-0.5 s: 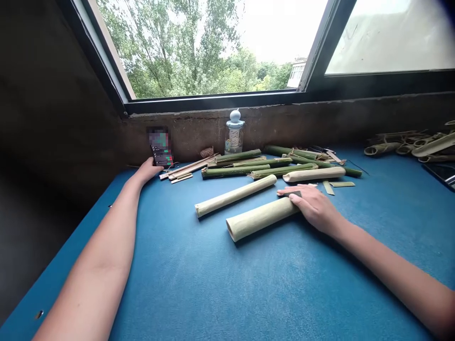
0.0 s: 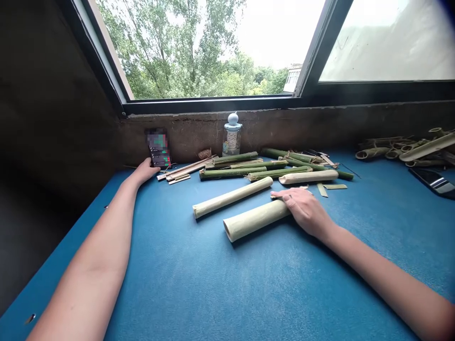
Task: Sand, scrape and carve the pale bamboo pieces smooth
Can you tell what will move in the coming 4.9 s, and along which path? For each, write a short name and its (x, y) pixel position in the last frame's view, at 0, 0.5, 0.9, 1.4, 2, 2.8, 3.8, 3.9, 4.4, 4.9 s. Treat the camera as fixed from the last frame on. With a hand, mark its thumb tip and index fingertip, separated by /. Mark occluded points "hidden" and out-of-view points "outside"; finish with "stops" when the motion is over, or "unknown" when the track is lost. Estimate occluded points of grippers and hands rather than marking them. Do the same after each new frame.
thick pale bamboo tube: (270, 213) (275, 219) (274, 217) (273, 215) (277, 219) (274, 218) (271, 213) (271, 214) stops
worn yellow-backed sandpaper: (286, 195) (286, 201) (286, 198) (291, 197) (271, 216) (279, 209) (291, 196) (285, 198) (281, 205) (281, 204)
right hand: (282, 198)/(268, 198) (280, 206)/(265, 204) (281, 203)/(268, 202) (287, 200)/(271, 199) (272, 220)/(255, 213) (278, 210)/(263, 204) (291, 197)/(277, 195) (288, 200)/(273, 198) (283, 210)/(267, 205) (283, 208)/(268, 203)

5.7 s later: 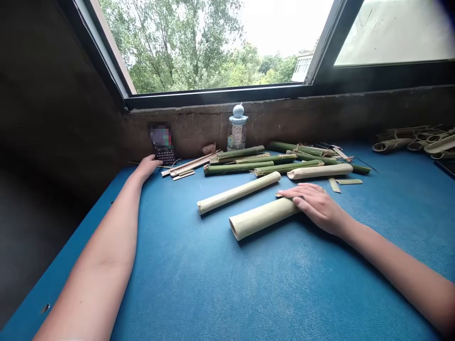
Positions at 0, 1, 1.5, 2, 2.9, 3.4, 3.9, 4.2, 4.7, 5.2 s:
worn yellow-backed sandpaper: (291, 196) (288, 198) (286, 200) (292, 190) (285, 198) (292, 190) (285, 195) (292, 189) (288, 195) (278, 207)
right hand: (295, 200)/(279, 195) (288, 204)/(272, 198) (287, 202)/(271, 199) (291, 193)/(277, 190) (286, 203)/(270, 194) (291, 196)/(276, 191) (284, 202)/(269, 194) (289, 197)/(275, 191) (288, 199)/(274, 193) (279, 214)/(261, 204)

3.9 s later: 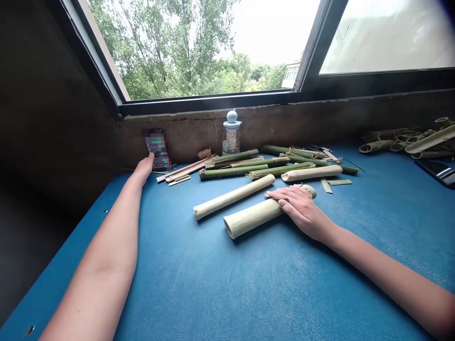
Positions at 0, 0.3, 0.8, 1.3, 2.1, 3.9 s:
thick pale bamboo tube: (270, 209) (271, 208) (272, 210) (275, 215) (273, 210) (280, 208)
worn yellow-backed sandpaper: (281, 197) (287, 191) (284, 197) (274, 209) (280, 199) hidden
left hand: (158, 153)/(158, 157) (167, 170)/(162, 159) (161, 165)/(160, 161) unknown
right hand: (280, 204)/(265, 196) (285, 199)/(271, 194) (284, 201)/(270, 196) (276, 217)/(258, 207) (277, 204)/(263, 199) unknown

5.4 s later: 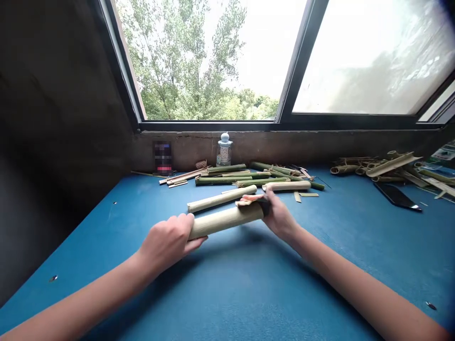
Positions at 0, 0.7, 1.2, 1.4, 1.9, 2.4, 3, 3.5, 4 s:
thick pale bamboo tube: (217, 222) (227, 165) (241, 177) (236, 185) (213, 179) (228, 186) (233, 198) (234, 212) (242, 241)
worn yellow-backed sandpaper: (254, 201) (267, 158) (270, 148) (276, 146) (245, 174) (278, 154) (270, 156) (280, 154) (240, 226)
left hand: (201, 232)/(187, 228) (220, 174)/(200, 164) (232, 188)/(214, 199) (231, 184)/(220, 211) (210, 189)/(193, 180) (213, 196)/(201, 205) (228, 196)/(216, 222) (237, 223)/(219, 219) (161, 161)/(156, 151)
right hand: (267, 185)/(250, 200) (273, 140)/(266, 148) (276, 143)/(278, 156) (288, 142)/(288, 157) (247, 164)/(247, 177) (286, 164)/(277, 161) (285, 164)/(274, 157) (286, 147)/(280, 155) (244, 239)/(233, 226)

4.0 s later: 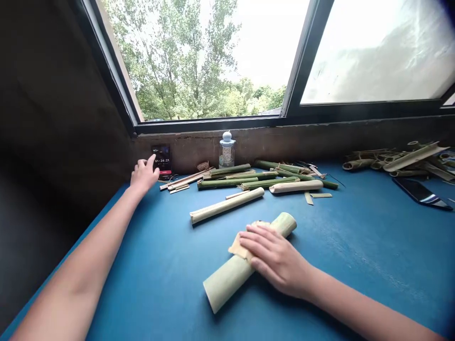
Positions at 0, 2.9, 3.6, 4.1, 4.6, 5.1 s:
thick pale bamboo tube: (252, 258) (245, 246) (246, 246) stops
worn yellow-backed sandpaper: (249, 240) (262, 213) (264, 212) (254, 220) (266, 213) (264, 214)
left hand: (160, 166)/(154, 155) (163, 172)/(159, 172) (163, 169)/(161, 173) (171, 165)/(156, 171) (162, 177)/(161, 168) (162, 179)/(162, 170)
right hand: (255, 255)/(241, 239) (260, 234)/(246, 224) (264, 230)/(251, 220) (260, 241)/(245, 229) (268, 229)/(255, 220) (268, 231)/(254, 222)

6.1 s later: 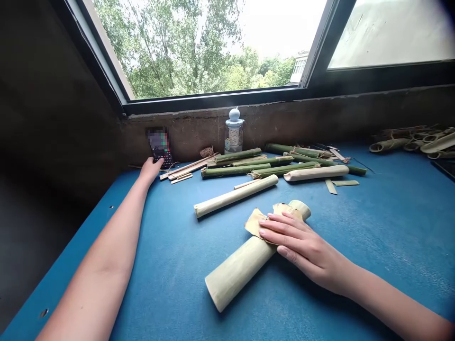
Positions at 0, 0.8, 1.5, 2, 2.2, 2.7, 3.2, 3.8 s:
thick pale bamboo tube: (261, 250) (261, 250) (244, 264) (240, 273) (240, 277) (235, 275) (234, 266) (233, 259)
worn yellow-backed sandpaper: (268, 223) (264, 222) (273, 211) (267, 224) (265, 228) (258, 233) (261, 222) (262, 216)
left hand: (162, 159)/(160, 159) (161, 158)/(160, 160) (168, 150)/(155, 158) (168, 152)/(155, 157) (169, 152)/(155, 159) (162, 154)/(157, 155) (165, 160)/(160, 158) (167, 163)/(156, 166)
right hand: (282, 243)/(261, 227) (279, 253)/(256, 238) (282, 235)/(263, 222) (273, 253)/(252, 234) (271, 262)/(249, 242) (268, 276)/(244, 257) (269, 255)/(247, 238) (269, 244)/(249, 231)

